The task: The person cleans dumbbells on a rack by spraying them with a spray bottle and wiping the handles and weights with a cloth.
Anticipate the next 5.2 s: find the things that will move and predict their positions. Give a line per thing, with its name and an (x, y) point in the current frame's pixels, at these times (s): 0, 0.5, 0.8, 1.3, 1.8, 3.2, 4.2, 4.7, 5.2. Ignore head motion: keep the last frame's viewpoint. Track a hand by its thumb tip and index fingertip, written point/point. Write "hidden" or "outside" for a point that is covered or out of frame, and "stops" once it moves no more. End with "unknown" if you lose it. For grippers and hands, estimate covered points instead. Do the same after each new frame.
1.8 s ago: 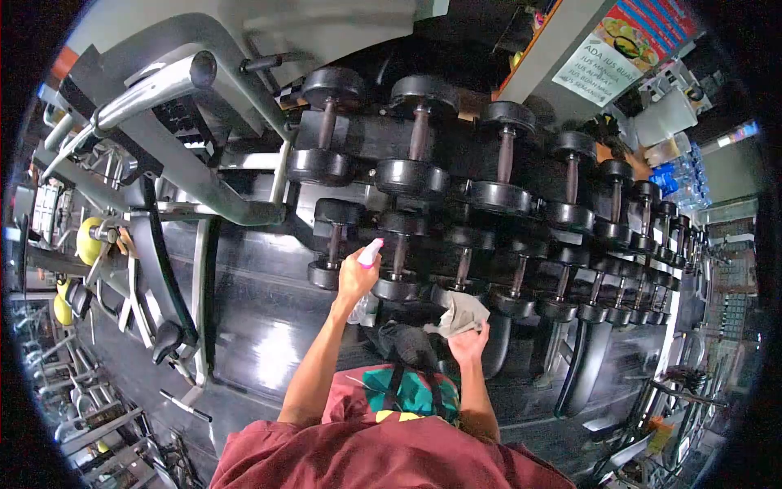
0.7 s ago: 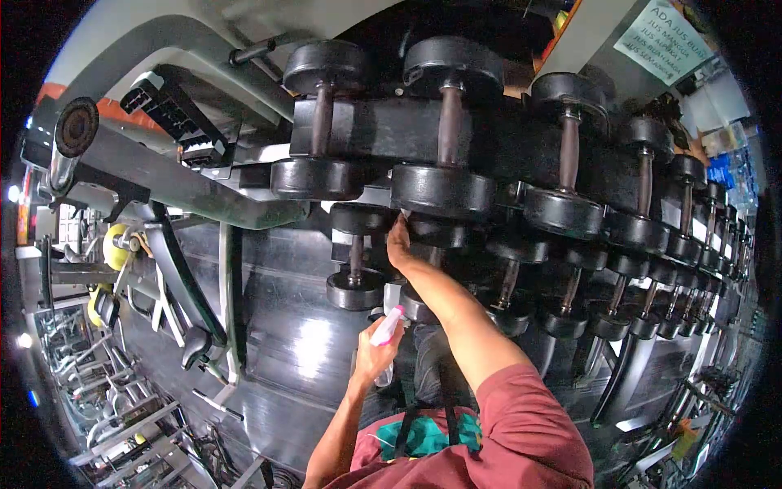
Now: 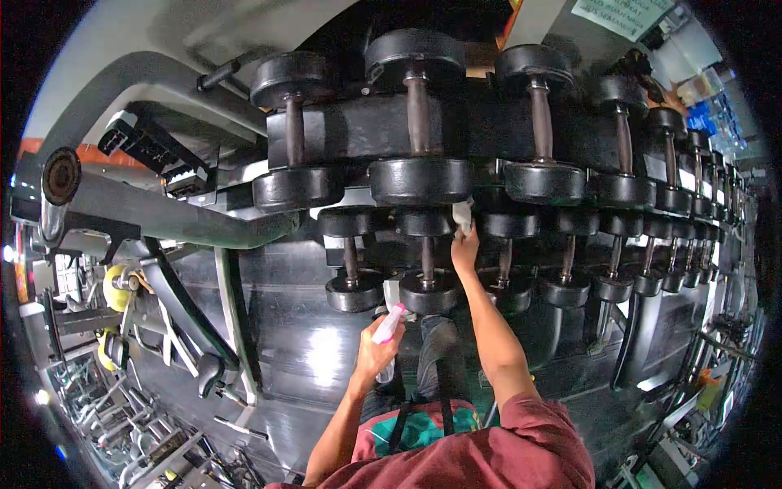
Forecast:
clear spray bottle with pink nozzle: (386, 336) (388, 336) (387, 331) (379, 327) (379, 328) (380, 359) (382, 364) stops
grey-beige cleaning cloth: (462, 215) (463, 213) (458, 218) (426, 219) (393, 219) (400, 278) (435, 224) (387, 260) (472, 247)
left hand: (400, 326)/(400, 322) (403, 327)/(403, 325) (401, 322)/(400, 318) (394, 317)/(393, 313) (395, 318)/(392, 312) (393, 347)/(390, 340) (393, 355)/(392, 349) (400, 355)/(398, 348) (400, 354)/(399, 347)
right hand: (456, 230)/(463, 220) (457, 226)/(463, 218) (448, 204)/(453, 198) (467, 199)/(470, 194) (412, 202)/(411, 195) (410, 257)/(406, 257) (422, 252)/(441, 228) (405, 254)/(402, 252) (472, 248)/(469, 237)

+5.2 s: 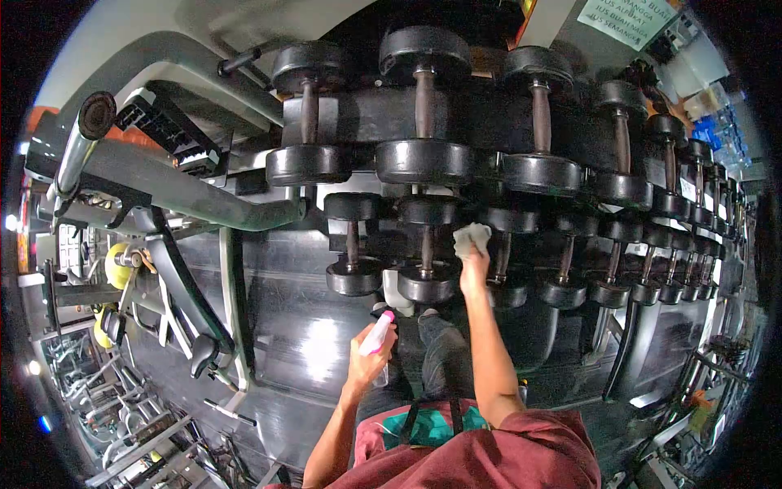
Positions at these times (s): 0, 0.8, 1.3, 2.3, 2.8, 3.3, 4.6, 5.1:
clear spray bottle with pink nozzle: (378, 342) (396, 322) (399, 306) (378, 331) (374, 335) (382, 334) (388, 343) (385, 345)
grey-beige cleaning cloth: (472, 240) (502, 274) (494, 269) (409, 263) (428, 270) (443, 265) (440, 255) (430, 265)
left hand: (393, 334)/(393, 327) (409, 310)/(403, 307) (408, 292)/(405, 293) (391, 321)/(391, 318) (386, 328)/(387, 324) (394, 327)/(395, 323) (403, 335)/(401, 330) (397, 338)/(398, 334)
right hand: (471, 240)/(469, 230) (522, 276)/(514, 262) (502, 266)/(503, 258) (398, 272)/(397, 267) (442, 279)/(428, 273) (446, 273)/(444, 268) (435, 269)/(440, 261) (444, 282)/(438, 271)

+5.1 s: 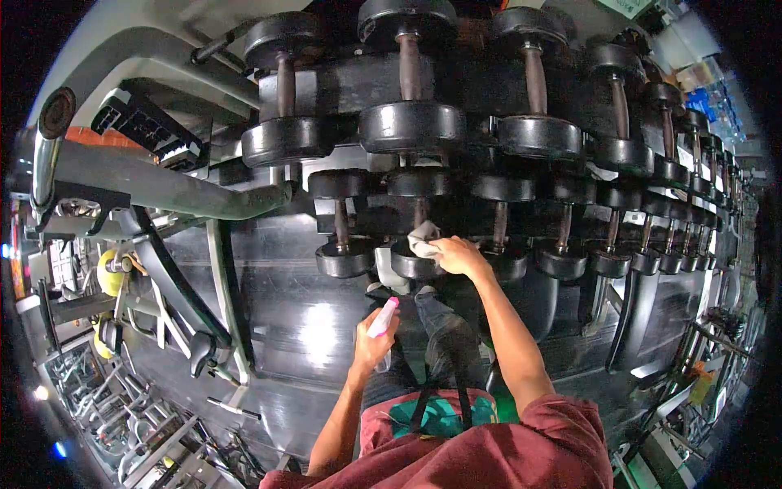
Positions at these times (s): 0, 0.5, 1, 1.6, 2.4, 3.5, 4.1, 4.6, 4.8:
clear spray bottle with pink nozzle: (382, 328) (385, 331) (382, 335) (364, 352) (361, 365) (369, 370) (362, 373) stops
grey-beige cleaning cloth: (424, 240) (398, 242) (514, 293) (492, 361) (408, 240) (452, 246) (455, 263) (403, 240) (391, 233)
left hand: (395, 319)/(396, 314) (399, 322)/(398, 318) (395, 326)/(395, 319) (376, 343)/(374, 332) (372, 357)/(372, 354) (381, 363)/(380, 359) (373, 368)/(372, 365) stops
right hand: (440, 257)/(432, 246) (416, 251)/(402, 242) (525, 307)/(528, 296) (499, 376)/(507, 365) (387, 273)/(386, 260) (451, 274)/(459, 261) (453, 268)/(457, 258) (383, 272)/(385, 262) (377, 269)/(380, 260)

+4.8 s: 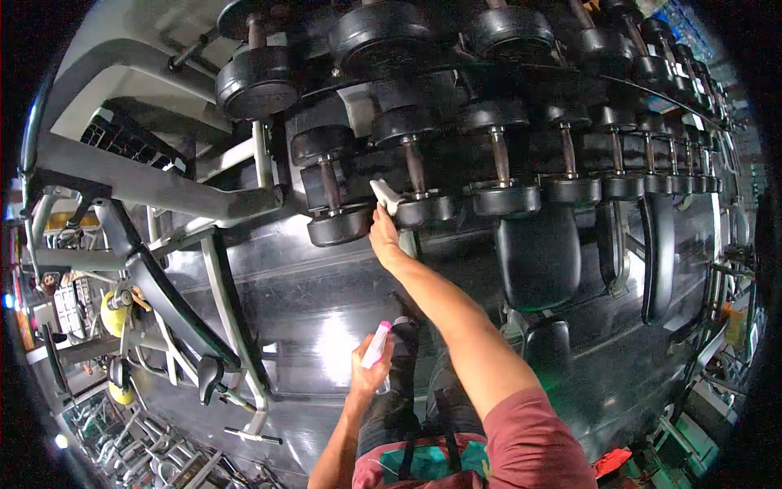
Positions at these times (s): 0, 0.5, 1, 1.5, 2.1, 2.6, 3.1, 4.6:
clear spray bottle with pink nozzle: (376, 352) (379, 349) (372, 348) (371, 335) (365, 337) (359, 345) (365, 346) (369, 334)
grey-beige cleaning cloth: (386, 196) (448, 240) (431, 235) (415, 251) (418, 250) (394, 234) (481, 216) (477, 275)
left hand: (390, 342)/(389, 339) (393, 340)/(392, 337) (385, 340)/(384, 337) (387, 332)/(384, 328) (383, 330)/(381, 324) (377, 337)/(375, 332) (382, 337)/(380, 333) (382, 320)/(379, 313)
right hand: (378, 237)/(380, 228) (442, 253)/(440, 243) (438, 215)/(433, 212) (431, 252)/(427, 247) (431, 254)/(430, 246) (410, 227)/(407, 223) (482, 233)/(484, 223) (490, 279)/(487, 270)

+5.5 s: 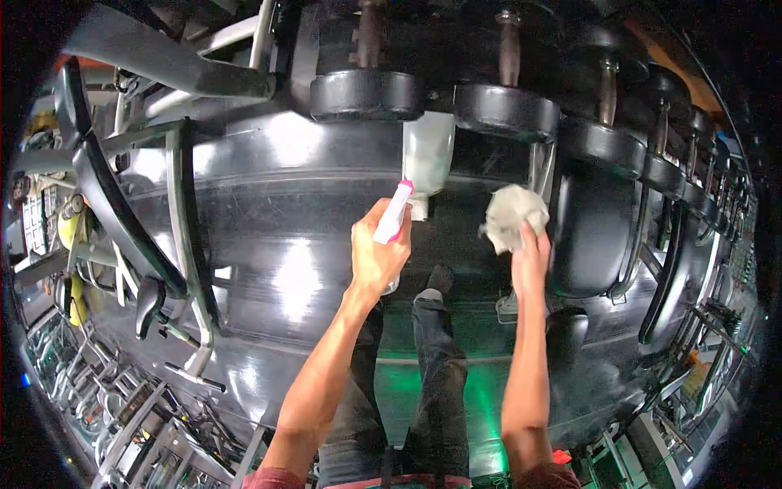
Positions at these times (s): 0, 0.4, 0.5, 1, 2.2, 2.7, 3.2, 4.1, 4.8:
clear spray bottle with pink nozzle: (391, 227) (372, 269) (365, 273) (350, 277) (354, 286) (349, 290) (350, 294) (360, 305) (391, 465)
grey-beige cleaning cloth: (514, 216) (442, 123) (441, 128) (426, 194) (449, 147) (436, 143) (407, 185) (410, 213) (535, 375)
left hand: (405, 212)/(403, 214) (385, 258)/(386, 254) (376, 264)/(377, 261) (363, 269)/(363, 264) (368, 278)/(369, 274) (363, 282)/(363, 277) (364, 286)/(365, 282) (377, 296)/(377, 290) (427, 462)/(424, 447)
right hand: (525, 222)/(522, 211) (422, 136)/(429, 119) (422, 145)/(423, 128) (429, 209)/(435, 191) (446, 174)/(448, 161) (433, 174)/(432, 161) (412, 204)/(404, 199) (431, 226)/(427, 217) (533, 402)/(547, 381)

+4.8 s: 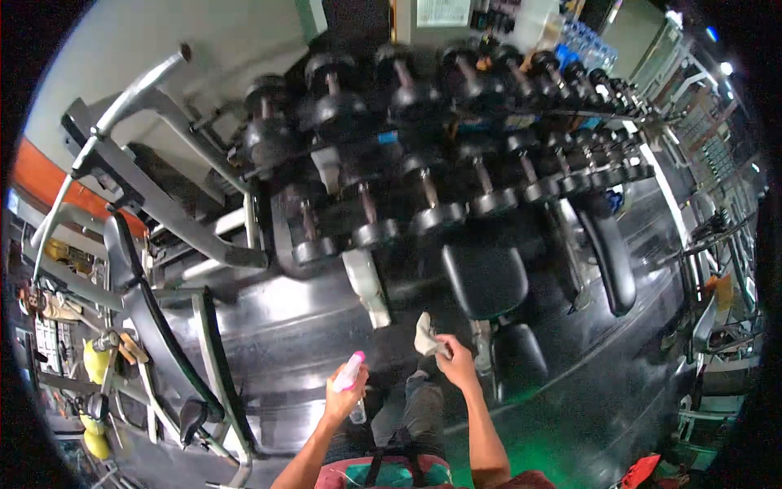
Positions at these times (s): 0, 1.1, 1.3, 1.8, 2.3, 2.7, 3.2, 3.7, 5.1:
clear spray bottle with pink nozzle: (351, 381) (388, 342) (386, 295) (369, 233) (352, 215) (360, 182) (388, 125) (424, 78) (383, 51)
grey-beige cleaning cloth: (428, 336) (511, 290) (506, 261) (485, 200) (469, 172) (476, 155) (487, 113) (496, 88) (455, 48)
left hand: (366, 374)/(365, 369) (411, 324)/(407, 318) (407, 279)/(404, 275) (388, 217)/(387, 217) (372, 198)/(369, 197) (377, 167)/(372, 167) (416, 118)/(392, 112) (436, 68)/(427, 71) (391, 40)/(387, 48)
right hand: (440, 354)/(439, 338) (549, 263)/(528, 248) (539, 236)/(517, 226) (525, 173)/(491, 170) (500, 147)/(470, 151) (505, 131)/(477, 133) (514, 93)/(485, 101) (508, 73)/(491, 81) (465, 36)/(454, 45)

